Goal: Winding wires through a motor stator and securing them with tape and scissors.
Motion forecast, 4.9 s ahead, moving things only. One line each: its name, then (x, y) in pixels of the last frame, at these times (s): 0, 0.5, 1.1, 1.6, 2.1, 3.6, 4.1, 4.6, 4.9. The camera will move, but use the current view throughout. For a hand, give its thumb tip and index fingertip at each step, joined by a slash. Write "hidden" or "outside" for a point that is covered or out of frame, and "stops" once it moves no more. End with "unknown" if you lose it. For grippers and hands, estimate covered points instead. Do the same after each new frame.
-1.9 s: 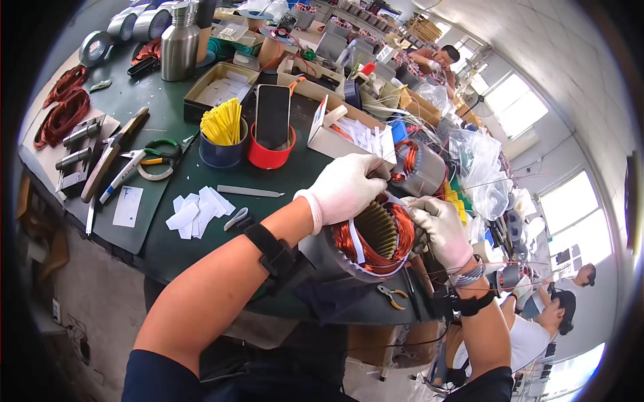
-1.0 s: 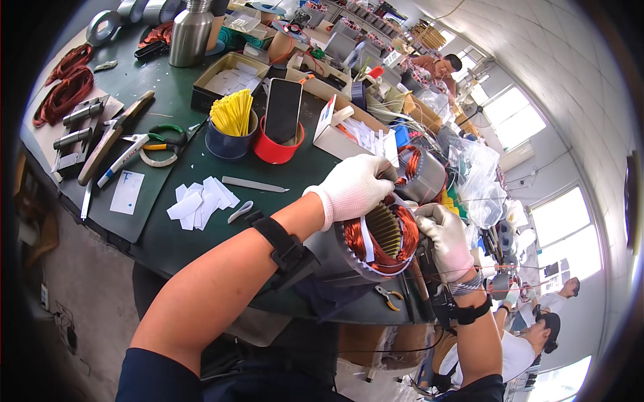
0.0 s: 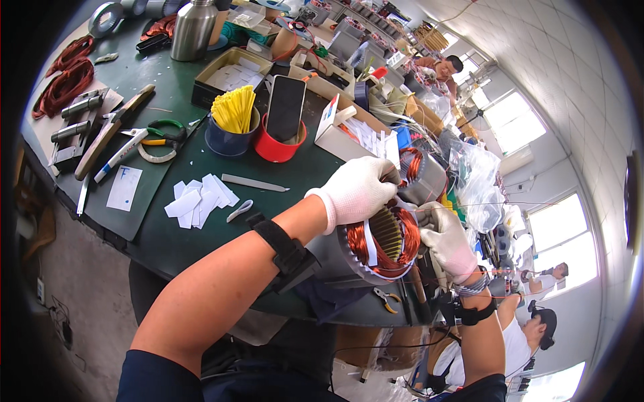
gray stator with copper windings: (369, 246) (369, 246) (370, 246) (366, 243) (366, 244) (368, 241) (355, 231) (347, 234) (357, 236)
left hand: (391, 189)/(390, 185) (391, 189)/(389, 186) (392, 191)/(390, 186) (390, 191)/(390, 189) (388, 191)/(388, 188) (391, 187)/(389, 177) (359, 89)/(368, 93) (363, 243)/(370, 221) (357, 241)/(374, 227)
right hand: (421, 228)/(412, 214) (421, 229)/(415, 225) (420, 215)/(413, 214) (416, 216)/(411, 212) (419, 219)/(411, 214) (408, 216)/(413, 218) (417, 234)/(415, 228) (392, 220)/(394, 205) (397, 236)/(401, 219)

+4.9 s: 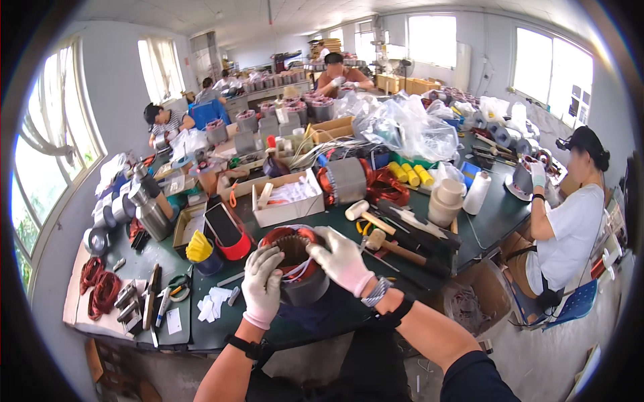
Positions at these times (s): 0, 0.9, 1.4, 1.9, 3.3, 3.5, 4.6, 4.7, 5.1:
long white insulating sleeve: hidden hidden hidden hidden (305, 346) (287, 355) (244, 298) (240, 301) (287, 269)
long white insulating sleeve: hidden hidden hidden hidden (307, 348) (290, 356) (246, 300) (242, 303) (289, 273)
left hand: (279, 270)/(280, 256) (257, 320)/(248, 309) (258, 330)/(248, 319) (259, 333)/(246, 319) (310, 340)/(309, 330) (298, 338)/(295, 329) (254, 303)/(259, 301) (251, 303)/(255, 301) (281, 298)/(280, 284)
right hand: (310, 247)/(315, 232) (469, 219)/(468, 215) (434, 151)/(432, 149) (432, 154)/(433, 155) (315, 344)/(312, 346) (310, 343)/(310, 343) (287, 319)/(282, 302) (294, 325)/(286, 309) (313, 234)/(316, 220)

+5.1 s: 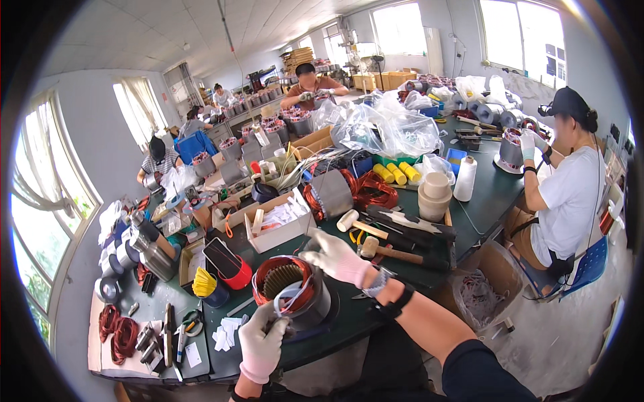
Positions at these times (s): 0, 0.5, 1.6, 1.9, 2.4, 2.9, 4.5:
long white insulating sleeve: (285, 292) (237, 264) (243, 258) (223, 250) (207, 244) (184, 242) (319, 255)
long white insulating sleeve: (288, 295) (239, 267) (243, 261) (224, 255) (211, 249) (192, 245) (253, 312)
left hand: (284, 321)/(281, 307) (248, 296)/(251, 295) (269, 266)/(270, 263) (266, 245)/(269, 243) (252, 240)/(256, 238) (227, 232)/(231, 228) (254, 313)/(254, 307)
right hand: (306, 253)/(308, 238) (307, 203)/(307, 215) (314, 258)/(307, 251) (300, 270)/(293, 257) (293, 262)/(282, 248) (290, 264)/(282, 253) (322, 283)/(323, 283)

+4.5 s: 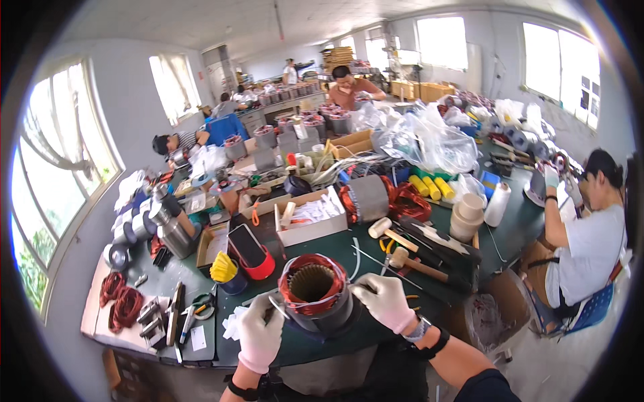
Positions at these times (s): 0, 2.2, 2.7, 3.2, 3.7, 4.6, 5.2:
long white insulating sleeve: (357, 259) (325, 226) stops
long white insulating sleeve: (279, 308) (309, 270) (313, 264) (330, 253) stops
left hand: (280, 308)/(280, 302) (295, 297)/(298, 287) (302, 320)/(274, 287) (288, 332)/(277, 310) (285, 338)/(274, 327) (283, 346)/(268, 336) (289, 341)/(281, 330)
right hand: (354, 287)/(355, 288) (313, 286)/(311, 274) (322, 284)/(325, 283) (386, 277)/(385, 268) (480, 196)/(479, 194) (478, 215)/(480, 213) (474, 213)/(476, 211)

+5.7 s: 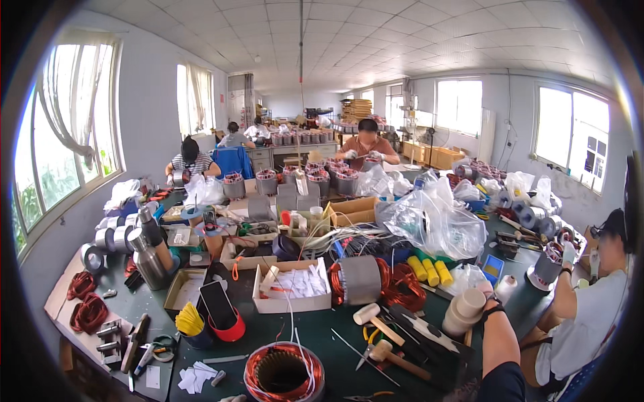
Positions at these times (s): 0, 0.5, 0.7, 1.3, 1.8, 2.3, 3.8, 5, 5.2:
short white insulating sleeve: hidden hidden hidden hidden outside outside (178, 342) (186, 347) (212, 338)
short white insulating sleeve: hidden hidden hidden hidden hidden outside (155, 349) (154, 363) (164, 333)
right hand: (440, 272)/(444, 271) (460, 283)/(462, 282) (466, 287)/(468, 286) (464, 278)/(460, 283) outside outside (231, 385)/(223, 356) (210, 388)/(193, 371) (237, 387)/(230, 372)

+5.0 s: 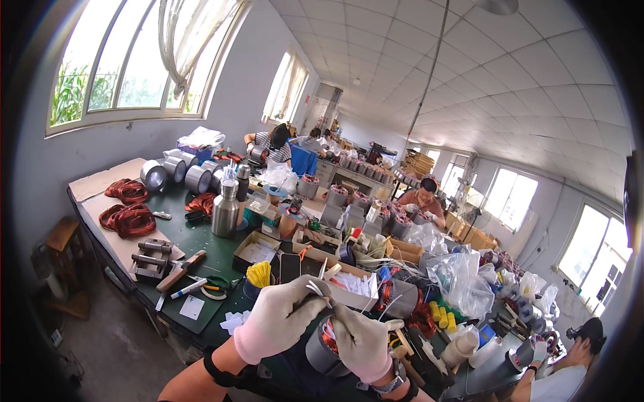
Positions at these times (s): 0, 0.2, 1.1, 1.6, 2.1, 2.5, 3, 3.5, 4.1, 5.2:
short white insulating sleeve: (316, 288) (331, 290) (366, 304) stops
short white insulating sleeve: (312, 288) (325, 271) (310, 319) (322, 322) (319, 314) (322, 315) (295, 281) (265, 272) (272, 281) (317, 325)
left hand: (317, 301)/(323, 296) (330, 305)/(335, 302) (302, 327)/(302, 322) (316, 331)/(319, 326) (316, 325)/(315, 324) (317, 325)/(316, 324) (298, 294)/(303, 295) (276, 279)/(282, 275) (280, 289)/(284, 286) (314, 334)/(315, 326)
right hand: (333, 320)/(332, 304) (340, 329)/(338, 316) (339, 324)/(337, 318) (345, 327)/(345, 329) (341, 336)/(340, 336) (340, 327)/(340, 330) (310, 328)/(310, 310) (305, 313)/(303, 302) (306, 315)/(304, 305) (367, 379)/(368, 369)

